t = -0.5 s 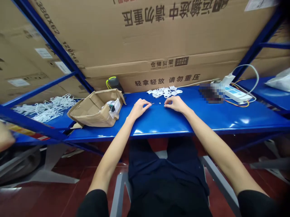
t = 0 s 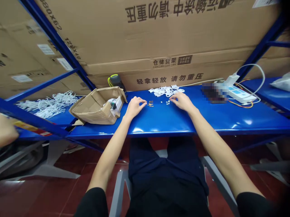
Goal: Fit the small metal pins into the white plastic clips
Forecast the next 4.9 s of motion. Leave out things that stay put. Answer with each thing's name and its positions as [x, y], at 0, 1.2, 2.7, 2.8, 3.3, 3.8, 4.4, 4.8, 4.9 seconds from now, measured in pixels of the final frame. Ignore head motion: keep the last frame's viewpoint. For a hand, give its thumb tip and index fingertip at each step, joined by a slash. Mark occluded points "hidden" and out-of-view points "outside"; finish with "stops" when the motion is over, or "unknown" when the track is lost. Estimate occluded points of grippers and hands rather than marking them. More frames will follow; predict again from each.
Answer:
small brass pin: hidden hidden hidden hidden [144, 114] [156, 110] [153, 108] hidden hidden
left hand: [147, 103]/[147, 103] [142, 108]/[141, 109] [154, 107]/[153, 108] [152, 106]/[152, 107] [138, 104]/[139, 105] [154, 110]/[154, 110] [152, 108]/[152, 109] [141, 106]/[142, 106] [135, 107]/[136, 107]
right hand: [171, 100]/[169, 100] [164, 103]/[161, 104] [164, 106]/[164, 106] [166, 106]/[166, 105] [169, 101]/[168, 101] [159, 110]/[158, 107] [163, 106]/[165, 106] [168, 101]/[167, 99] [168, 100]/[167, 99]

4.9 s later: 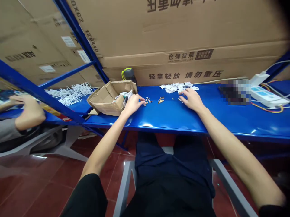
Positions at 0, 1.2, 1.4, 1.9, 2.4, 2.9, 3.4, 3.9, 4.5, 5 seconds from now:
small brass pin: hidden [169, 106] [168, 106] [160, 103] hidden hidden hidden hidden hidden hidden
left hand: [146, 101]/[146, 101] [168, 106]/[169, 106] [168, 106]/[168, 107] [159, 104]/[159, 104] [143, 100]/[144, 100] [145, 106]/[146, 107] [170, 106]/[171, 103] [170, 108]/[171, 104] [160, 103]/[162, 104] [150, 101]/[152, 101]
right hand: [180, 97]/[178, 95] [169, 106]/[168, 106] [169, 106]/[168, 107] [175, 102]/[174, 103] [182, 97]/[178, 97] [179, 98]/[176, 98] [169, 107]/[169, 107] [170, 108]/[170, 108] [180, 101]/[180, 101] [181, 97]/[178, 97]

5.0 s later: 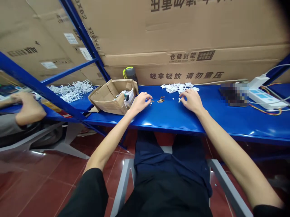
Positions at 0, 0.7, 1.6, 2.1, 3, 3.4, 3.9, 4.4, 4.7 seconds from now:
small brass pin: hidden hidden [161, 106] [168, 105] [167, 105] hidden hidden hidden hidden
left hand: [150, 100]/[153, 100] [163, 105]/[159, 106] [160, 106]/[160, 106] [169, 105]/[168, 105] [165, 105]/[165, 106] [156, 101]/[156, 100] [151, 102]/[151, 103] [171, 97]/[170, 97] [178, 94]/[178, 95]
right hand: [182, 97]/[178, 97] [167, 108]/[166, 108] [164, 107]/[163, 106] [168, 104]/[167, 105] [175, 103]/[173, 104] [181, 98]/[177, 99] [179, 99]/[176, 100] [169, 102]/[168, 97] [174, 96]/[173, 94]

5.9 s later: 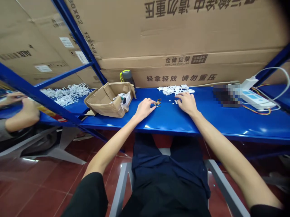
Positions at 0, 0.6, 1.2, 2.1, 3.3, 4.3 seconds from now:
small brass pin: hidden hidden [161, 102] hidden [157, 108] [156, 109]
left hand: [155, 106]/[156, 104] [149, 104]/[149, 105] [160, 102]/[160, 104] [149, 101]/[150, 100] [157, 109]/[157, 109] [147, 101]/[147, 101]
right hand: [178, 99]/[175, 97] [170, 102]/[166, 101] [168, 104]/[166, 104] [179, 97]/[178, 99] [175, 103]/[172, 102] [176, 98]/[173, 97]

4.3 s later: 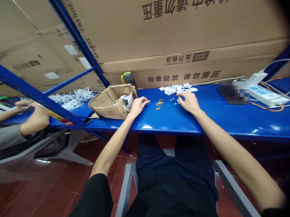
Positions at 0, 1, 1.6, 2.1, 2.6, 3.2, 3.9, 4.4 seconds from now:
small brass pin: [150, 101] [173, 98] [162, 103] hidden hidden hidden hidden hidden
small brass pin: hidden [149, 101] [150, 101] [150, 101] [166, 97] [172, 99] [160, 108] hidden
left hand: [150, 101]/[149, 102] [175, 99]/[174, 98] [162, 104]/[161, 102] [151, 101]/[152, 101] [166, 98]/[165, 97] [171, 99]/[168, 95] [159, 108]/[158, 108] [162, 96]/[161, 95]
right hand: [179, 97]/[175, 96] [172, 98]/[173, 96] [174, 100]/[174, 101] [179, 95]/[179, 96] [171, 101]/[168, 96] [175, 99]/[174, 98] [170, 103]/[167, 99] [177, 101]/[175, 103]

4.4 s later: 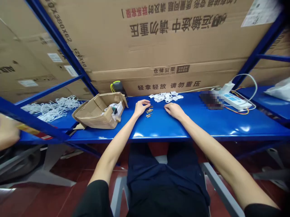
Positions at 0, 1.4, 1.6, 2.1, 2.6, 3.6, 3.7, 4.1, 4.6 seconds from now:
left hand: [151, 104]/[150, 103] [156, 107]/[156, 107] [157, 105]/[157, 106] [148, 112]/[144, 109] [148, 113]/[146, 109] [146, 109]/[144, 108] [144, 107]/[143, 110] [139, 107]/[139, 107] [140, 106]/[141, 106]
right hand: [166, 108]/[164, 110] [168, 106]/[168, 106] [169, 106]/[169, 107] [166, 107]/[162, 107] [152, 107]/[149, 106] [171, 104]/[166, 104] [173, 101]/[168, 101] [178, 101]/[174, 100] [177, 104]/[173, 105]

